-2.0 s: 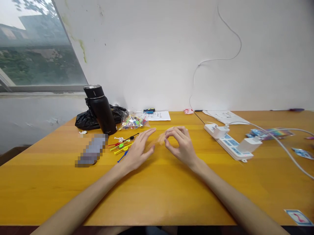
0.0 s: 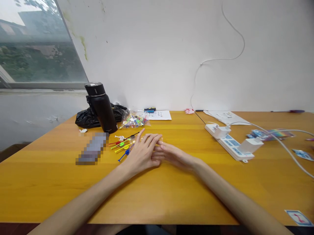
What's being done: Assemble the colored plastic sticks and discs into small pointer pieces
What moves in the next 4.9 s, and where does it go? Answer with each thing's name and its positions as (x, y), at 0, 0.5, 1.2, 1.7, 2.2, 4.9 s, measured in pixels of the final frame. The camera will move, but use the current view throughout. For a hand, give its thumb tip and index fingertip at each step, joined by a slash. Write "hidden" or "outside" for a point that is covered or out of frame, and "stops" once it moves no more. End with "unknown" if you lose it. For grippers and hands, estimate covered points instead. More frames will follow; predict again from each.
clear zip bag: (158, 143) (155, 145) (164, 162) (163, 155) (160, 150) hidden
left hand: (158, 158)/(164, 138) (157, 151)/(156, 134) (167, 168)/(174, 148) (165, 162)/(168, 141) (161, 156)/(163, 136) unknown
right hand: (161, 145)/(149, 138) (169, 132)/(160, 133) (160, 145)/(157, 141) unknown

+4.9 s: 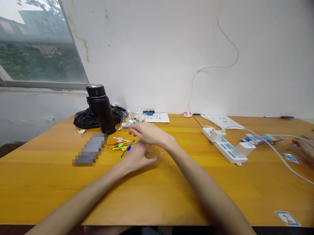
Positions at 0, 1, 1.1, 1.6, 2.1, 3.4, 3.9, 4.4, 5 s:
clear zip bag: hidden (154, 160) (153, 161) (153, 153) (149, 141) (151, 158) hidden hidden (152, 147)
blue stick-and-disc pointer: (129, 148) (127, 144) (127, 144) (140, 130) (154, 111) hidden hidden hidden hidden
yellow stick-and-disc pointer: (123, 148) (123, 148) (123, 148) (123, 148) (123, 148) (123, 148) hidden hidden (151, 122)
right hand: (132, 132)/(131, 136) (129, 147)/(128, 143) (128, 146)/(127, 142) (141, 131)/(137, 127) (153, 114)/(150, 112) (130, 144)/(126, 146) unknown

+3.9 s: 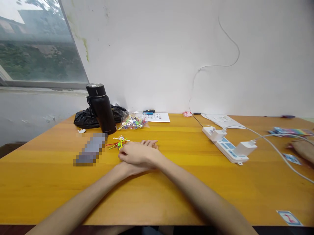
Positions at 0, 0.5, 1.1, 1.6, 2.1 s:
yellow stick-and-disc pointer: hidden hidden (152, 122) (158, 134) (147, 135)

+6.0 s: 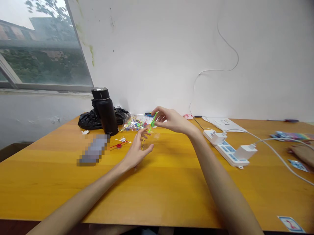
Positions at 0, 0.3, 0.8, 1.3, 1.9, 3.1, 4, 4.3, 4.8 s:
clear zip bag: (147, 142) (145, 142) (153, 152) (154, 148) (149, 142) (145, 146) (147, 152) (151, 145) (147, 143)
green stick-and-disc pointer: (152, 124) (146, 140) hidden hidden (145, 148) (143, 146) hidden hidden (143, 144)
red stick-and-disc pointer: (119, 146) (119, 146) (119, 146) (135, 135) (159, 120) (145, 138) hidden hidden hidden
white stick-and-disc pointer: (123, 140) (123, 140) (123, 140) (123, 140) (123, 140) (123, 140) (121, 127) (154, 119) (148, 124)
left hand: (153, 144)/(149, 129) (151, 142)/(148, 128) (155, 155)/(154, 144) (152, 156)/(155, 146) (153, 149)/(150, 136) (153, 146)/(150, 135) (154, 154)/(155, 142) (155, 149)/(152, 135) (152, 143)/(148, 131)
right hand: (157, 123)/(152, 117) (150, 134)/(147, 134) (136, 136)/(131, 138) unknown

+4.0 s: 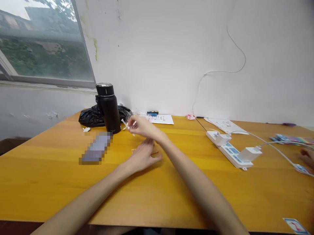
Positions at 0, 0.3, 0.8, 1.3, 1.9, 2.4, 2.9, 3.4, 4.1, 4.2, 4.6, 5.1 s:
clear zip bag: (153, 152) (158, 145) (155, 142) (150, 143) (151, 143) (147, 140) (163, 144) (162, 154) (165, 158) stops
black stick-and-disc pointer: hidden hidden hidden hidden hidden hidden hidden (160, 165) (164, 170) (164, 169) (166, 168) (166, 172)
blue stick-and-disc pointer: hidden hidden hidden hidden hidden (145, 162) (157, 163) (168, 164) (170, 168) (171, 167) (172, 165) (172, 169)
yellow stick-and-disc pointer: hidden hidden hidden hidden hidden hidden (159, 148) (158, 159) (161, 164) (161, 164) (163, 163) (162, 167)
green stick-and-disc pointer: hidden hidden (150, 143) hidden hidden (145, 139) (158, 143) (159, 154) (160, 159) (160, 158) (162, 158) (162, 161)
red stick-and-disc pointer: hidden hidden hidden hidden hidden hidden (164, 141) (165, 153) (167, 156) (167, 156) (168, 155) (169, 159)
white stick-and-disc pointer: (127, 125) (165, 118) (157, 123) (149, 143) hidden hidden (166, 145) (167, 156) (170, 159) (170, 158) (172, 158) (172, 161)
left hand: (161, 154)/(161, 142) (161, 148)/(158, 135) (159, 143)/(154, 131) (157, 141)/(152, 129) (158, 142)/(153, 128) (155, 138)/(147, 125) (156, 136)/(154, 130) (159, 140)/(154, 140) (159, 140)/(158, 137) (160, 140)/(159, 136) (160, 141)/(160, 137) (159, 140)/(159, 141)
right hand: (132, 130)/(130, 127) (169, 117)/(168, 109) (159, 128)/(156, 116) (153, 135)/(151, 136) (152, 139)/(150, 148) (154, 137)/(156, 141) (167, 129)/(165, 132) (170, 139)/(169, 136) (170, 140)/(167, 137) (171, 140)/(168, 137) (172, 139)/(169, 139) (174, 137)/(169, 141)

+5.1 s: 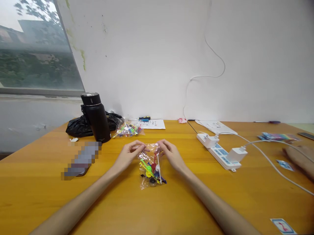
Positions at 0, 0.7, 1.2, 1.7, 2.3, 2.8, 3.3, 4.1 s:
clear zip bag: (151, 166) (150, 166) (152, 160) (144, 148) (172, 131) (173, 125) (176, 126) (176, 126)
green stick-and-disc pointer: (148, 168) (148, 167) (149, 161) (143, 150) hidden hidden hidden hidden
red stick-and-disc pointer: (154, 166) (154, 165) (155, 160) (149, 147) hidden hidden hidden hidden
white stick-and-disc pointer: (158, 168) (157, 168) (159, 163) (152, 150) hidden hidden hidden hidden
left hand: (145, 146)/(146, 148) (145, 145)/(147, 143) (155, 164)/(155, 154) (147, 150)/(147, 144) (137, 143)/(138, 142) (139, 144)/(140, 144) (133, 139)/(133, 145) (136, 127)/(130, 120)
right hand: (160, 142)/(156, 147) (159, 144)/(157, 147) (163, 139)/(159, 142) (149, 155)/(148, 149) (176, 134)/(176, 132) (179, 125)/(180, 125) (175, 138)/(179, 144) (173, 138)/(176, 146)

